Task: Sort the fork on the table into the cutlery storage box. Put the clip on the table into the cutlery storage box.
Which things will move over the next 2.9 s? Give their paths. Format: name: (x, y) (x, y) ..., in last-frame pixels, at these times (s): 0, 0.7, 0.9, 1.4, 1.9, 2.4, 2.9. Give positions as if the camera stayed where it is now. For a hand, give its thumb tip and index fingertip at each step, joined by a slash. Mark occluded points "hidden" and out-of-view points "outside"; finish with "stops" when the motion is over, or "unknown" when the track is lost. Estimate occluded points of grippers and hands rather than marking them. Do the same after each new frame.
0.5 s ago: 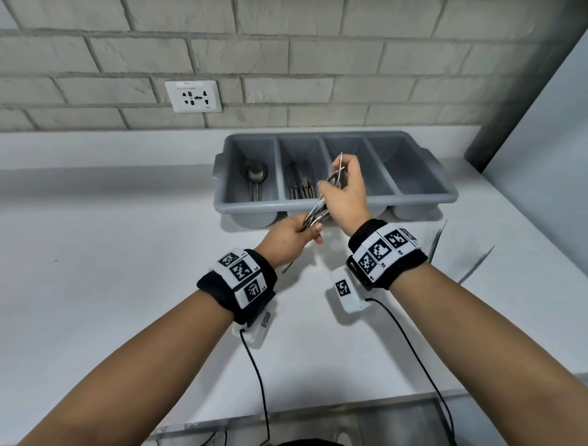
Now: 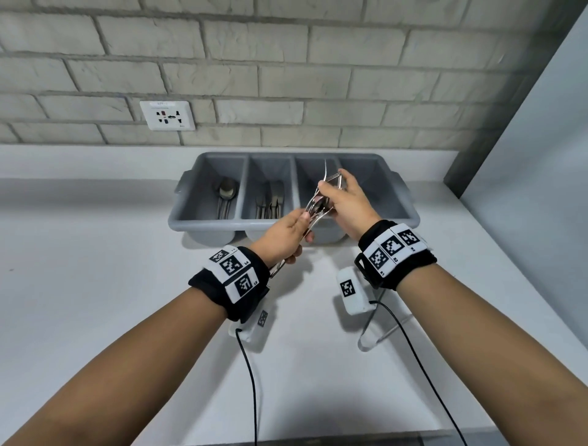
bunch of metal forks: (314, 211) (339, 199) (335, 180) (319, 195) stops
metal tongs: (390, 318) (390, 318) (390, 318) (390, 318) (390, 318) (390, 318) (403, 301)
left hand: (309, 210)/(319, 221) (344, 208)/(348, 205) (330, 204)/(335, 175) (317, 200)/(328, 195) (320, 192)/(320, 192) (358, 218)/(361, 206) (406, 340)/(383, 302)
right hand: (318, 184)/(330, 172) (346, 167)/(349, 164) (341, 151)/(341, 151) (316, 180)/(322, 185) (329, 194)/(327, 201) (395, 206)/(389, 201) outside

